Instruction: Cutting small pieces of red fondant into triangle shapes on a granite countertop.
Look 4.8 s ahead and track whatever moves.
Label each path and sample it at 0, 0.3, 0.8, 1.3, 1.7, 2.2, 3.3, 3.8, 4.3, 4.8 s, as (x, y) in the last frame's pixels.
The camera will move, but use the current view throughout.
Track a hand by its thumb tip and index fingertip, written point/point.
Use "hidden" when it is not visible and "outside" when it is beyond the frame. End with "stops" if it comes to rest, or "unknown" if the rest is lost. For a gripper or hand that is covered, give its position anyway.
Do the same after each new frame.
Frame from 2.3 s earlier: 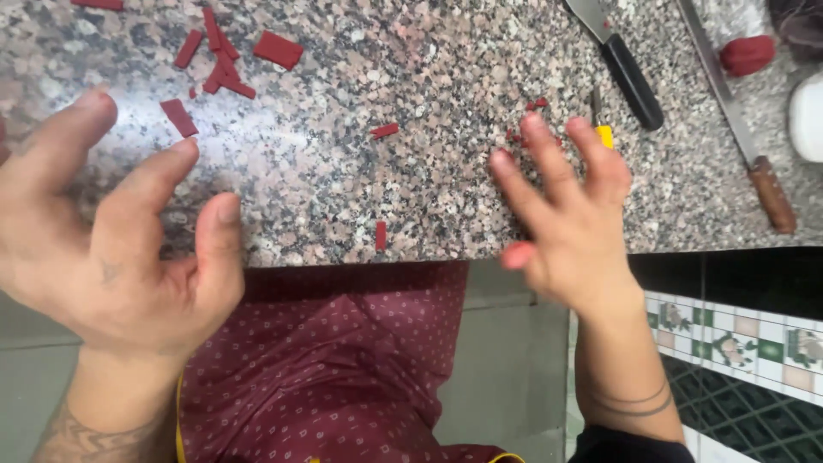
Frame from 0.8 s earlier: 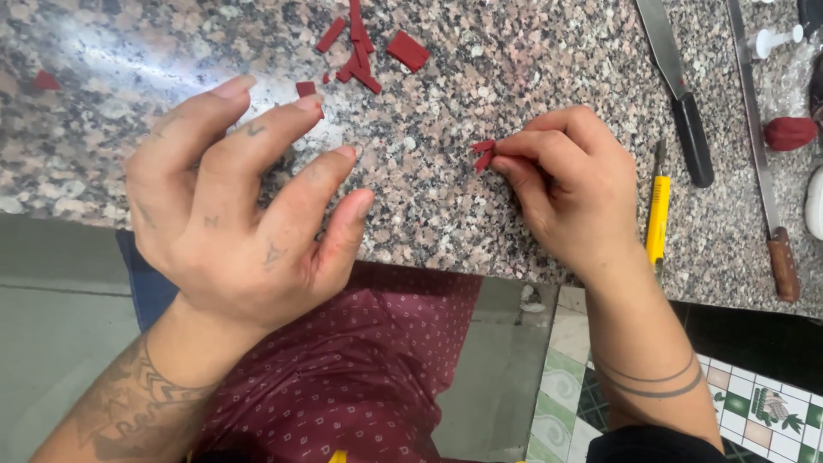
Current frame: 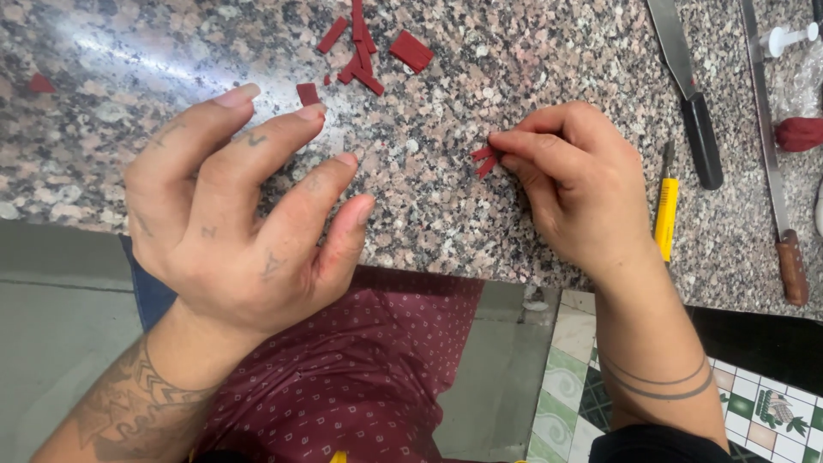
yellow utility knife: (666, 212) (666, 212) (666, 212) (666, 212) (666, 212) (666, 212) (666, 212) (723, 259) (533, 155) (518, 148)
small red fondant strip: (487, 166) (485, 168) (482, 165) (481, 167) (534, 131) outside hidden hidden hidden hidden
small red fondant strip: (482, 153) (480, 154) (480, 156) (480, 158) (535, 121) outside hidden hidden hidden hidden
left hand: (365, 189)/(349, 157) (364, 189)/(349, 157) (365, 193)/(350, 159) (365, 195)/(350, 160) (254, 232)/(238, 201) (58, 218)/(58, 117) (97, 163)/(51, 64) (97, 137)/(67, 97) (459, 179)/(453, 61) (456, 177)/(434, 78)
right hand: (507, 155)/(499, 139) (498, 161)/(490, 128) (493, 167)/(488, 137) (493, 160)/(496, 151) (552, 126)/(554, 119) outside (764, 213)/(788, 199) (714, 292)/(729, 265) (572, 200)/(570, 166) (565, 195)/(558, 159)

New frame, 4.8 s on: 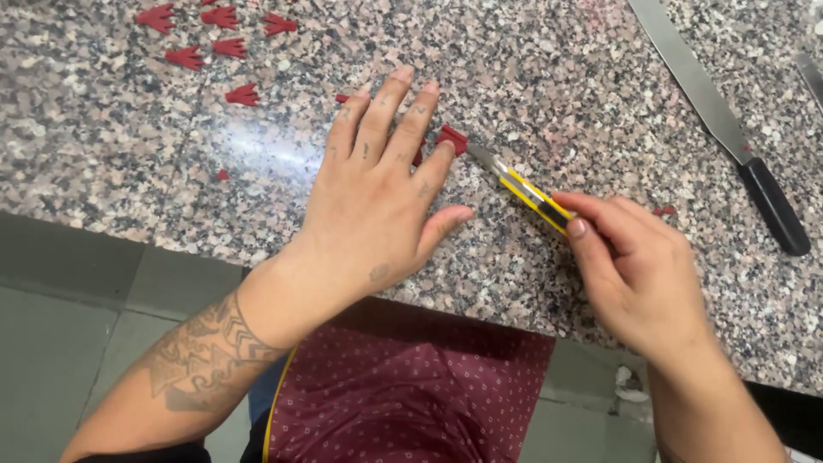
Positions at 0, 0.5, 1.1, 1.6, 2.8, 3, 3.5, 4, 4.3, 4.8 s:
yellow utility knife: (527, 192) (537, 174) (628, 222) (644, 224) (704, 296) (702, 301) (738, 310) (789, 379) (753, 337) (686, 284)
small red fondant strip: hidden hidden hidden (435, 96) (483, 269) (481, 282) (493, 279) stops
left hand: (467, 214)/(443, 150) (463, 212)/(438, 152) (451, 67)/(454, 55) (415, 87)/(432, 71) (470, 276)/(469, 257) (471, 291)/(463, 274) (295, 239)/(285, 236) (367, 182)/(358, 156) (386, 172)/(380, 147) (415, 159)/(414, 134)
right hand: (576, 224)/(564, 196) (572, 217)/(555, 191) (644, 258)/(643, 230) (657, 257)/(653, 235) (708, 333)/(706, 310) (706, 335)/(707, 313) (747, 357)/(762, 340) (753, 400)/(752, 424) (767, 379)/(762, 330) (650, 348)/(671, 325)

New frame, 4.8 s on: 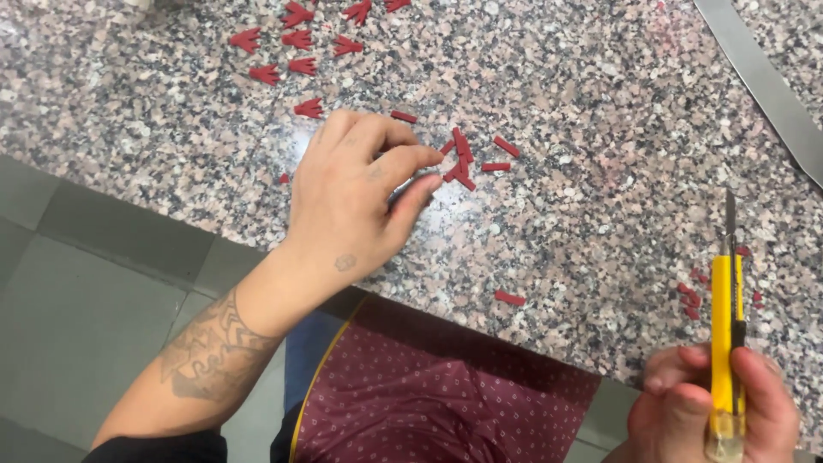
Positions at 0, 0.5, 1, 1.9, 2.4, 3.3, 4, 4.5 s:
yellow utility knife: (728, 322) (720, 322) (704, 324) (700, 325) (697, 331) (704, 330) (711, 341) (698, 342)
small red fondant strip: (446, 148) (446, 148) (446, 148) (446, 148) (446, 148) (448, 140) (471, 212) (507, 286)
left hand: (435, 180)/(433, 159) (435, 180)/(433, 160) (434, 176)/(438, 149) (438, 169)/(435, 157) (453, 189)/(448, 176) (438, 151)/(433, 139) (462, 218)/(448, 207) (492, 292)/(493, 278)
right hand: (694, 393)/(726, 372) (694, 396)/(729, 372) (690, 392)/(718, 367) (684, 381)/(712, 367) (685, 386)/(711, 360) (690, 386)/(718, 363) (698, 383)/(725, 358) (693, 399)/(719, 362)

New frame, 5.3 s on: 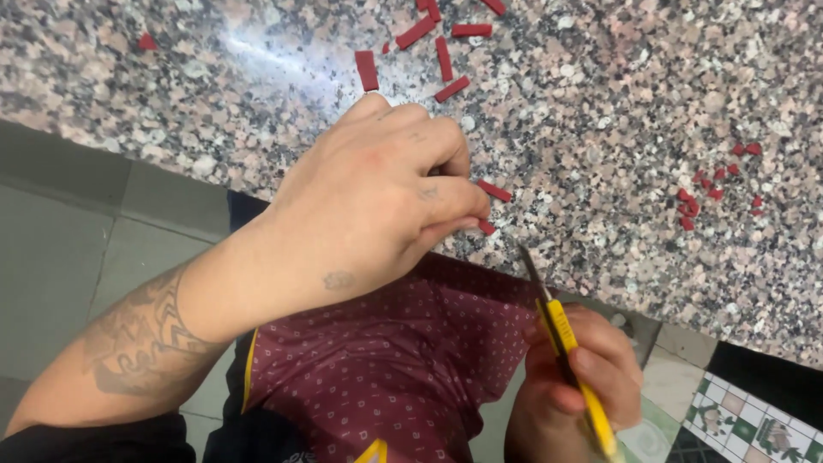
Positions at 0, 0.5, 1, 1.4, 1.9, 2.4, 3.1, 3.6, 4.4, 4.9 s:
yellow utility knife: (567, 350) (537, 331) (532, 326) (530, 323) (529, 325) (546, 318) (518, 331) (522, 330) (595, 341) (552, 341)
small red fondant strip: (485, 226) (468, 217) (468, 214) (469, 212) (472, 213) (468, 214) (455, 221) stops
left hand: (469, 228)/(471, 215) (457, 216)/(467, 209) (457, 215)/(466, 207) (459, 214)/(464, 208) (463, 215)/(465, 208) (456, 222)/(460, 202) (460, 205)/(463, 199) (463, 206)/(466, 200) (463, 197)/(467, 174) (480, 229)/(479, 189)
right hand: (586, 421)/(592, 360) (525, 353)/(546, 336) (515, 345)/(542, 332) (516, 348)/(541, 334) (512, 337)/(533, 328) (536, 337)/(558, 319) (507, 359)/(531, 340) (507, 349)/(532, 334) (583, 374)/(618, 342) (534, 358)/(564, 325)

